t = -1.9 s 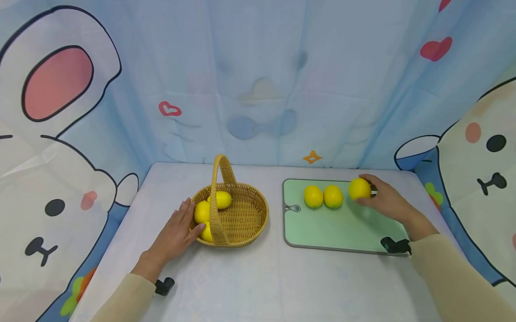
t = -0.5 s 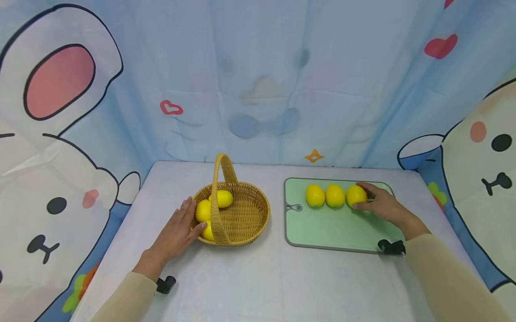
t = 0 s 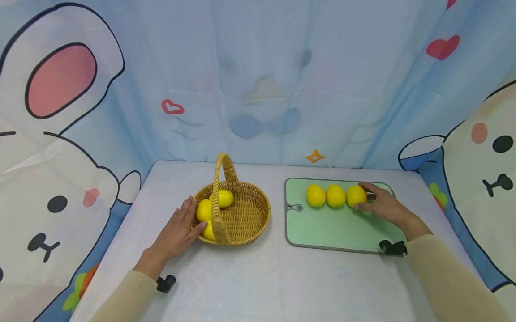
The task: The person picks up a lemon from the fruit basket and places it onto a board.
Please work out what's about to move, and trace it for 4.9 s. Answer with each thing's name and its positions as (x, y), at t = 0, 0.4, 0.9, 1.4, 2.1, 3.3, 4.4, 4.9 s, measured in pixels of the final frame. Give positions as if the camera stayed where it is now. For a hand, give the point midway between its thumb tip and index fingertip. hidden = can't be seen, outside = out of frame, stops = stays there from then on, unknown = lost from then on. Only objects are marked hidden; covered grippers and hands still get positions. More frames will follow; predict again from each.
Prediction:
right hand: (366, 193) (366, 192) (365, 187) (324, 181) (247, 192) (234, 199) (236, 204) (241, 195)

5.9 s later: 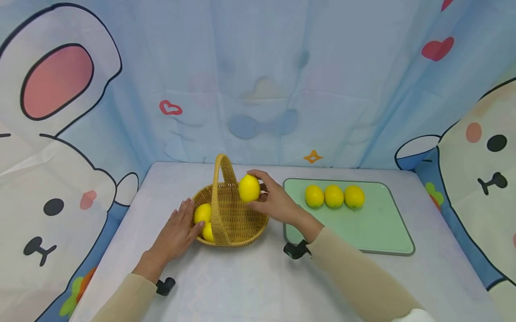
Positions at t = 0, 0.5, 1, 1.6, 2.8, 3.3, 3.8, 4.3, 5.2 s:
yellow lemon: (249, 189) (274, 192) (309, 198) (320, 215) (321, 221) stops
right hand: (262, 188) (287, 191) (320, 196) (332, 212) (331, 216) (332, 215) (331, 216) (331, 215) (313, 194)

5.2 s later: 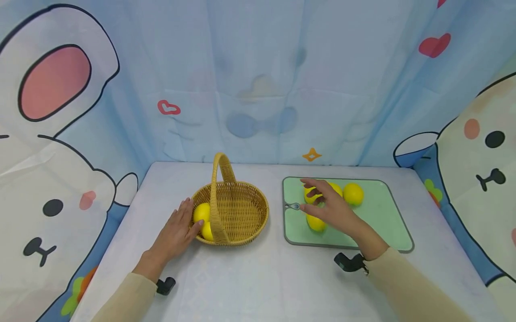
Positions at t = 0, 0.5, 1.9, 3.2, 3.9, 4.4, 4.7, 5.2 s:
yellow lemon: (207, 231) (207, 231) (207, 231) (220, 213) (219, 208) (225, 198) (229, 193) (242, 188)
right hand: (312, 192) (253, 195) (223, 222) (231, 214) (233, 207) (237, 195) (242, 191) (254, 187)

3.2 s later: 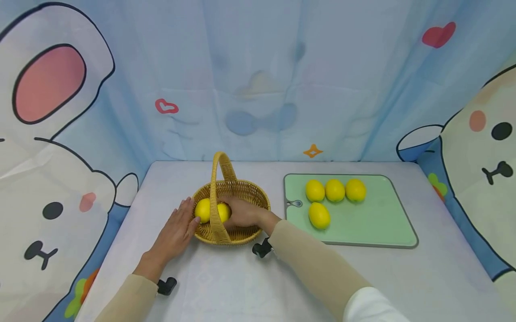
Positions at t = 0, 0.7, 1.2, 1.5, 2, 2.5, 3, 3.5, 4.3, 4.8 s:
yellow lemon: (221, 212) (220, 207) (226, 197) (230, 192) (242, 187) (269, 181) (312, 178) (343, 188) (345, 213) (343, 216)
right hand: (232, 213) (234, 206) (238, 194) (242, 190) (254, 186) (282, 180) (323, 176) (352, 185) (354, 208) (352, 212)

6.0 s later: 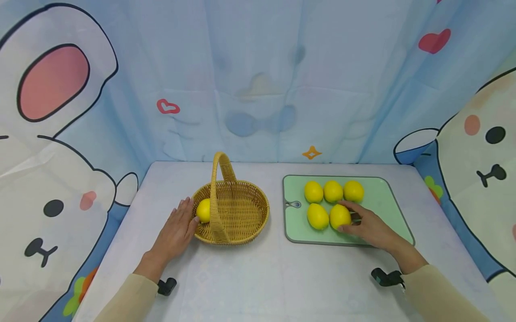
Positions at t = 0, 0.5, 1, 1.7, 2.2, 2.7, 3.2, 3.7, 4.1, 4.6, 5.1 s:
right hand: (349, 212) (349, 212) (348, 211) (348, 211) (349, 211) (352, 208) (350, 194) (296, 184) (244, 186) (218, 194) (216, 203)

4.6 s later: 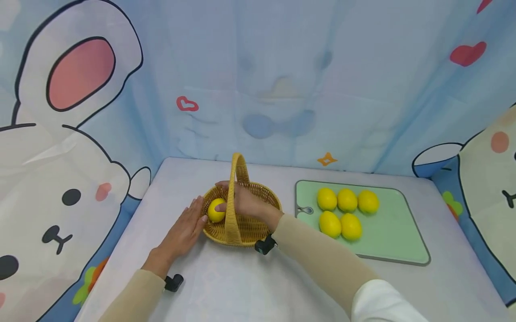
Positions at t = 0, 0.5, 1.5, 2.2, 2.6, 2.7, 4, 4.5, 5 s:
yellow lemon: (217, 210) (217, 210) (217, 205) (229, 186) (244, 179) (247, 178) (296, 177) (336, 179) (378, 195)
right hand: (231, 194) (228, 203) (230, 203) (244, 183) (258, 179) (260, 178) (310, 176) (347, 179) (387, 192)

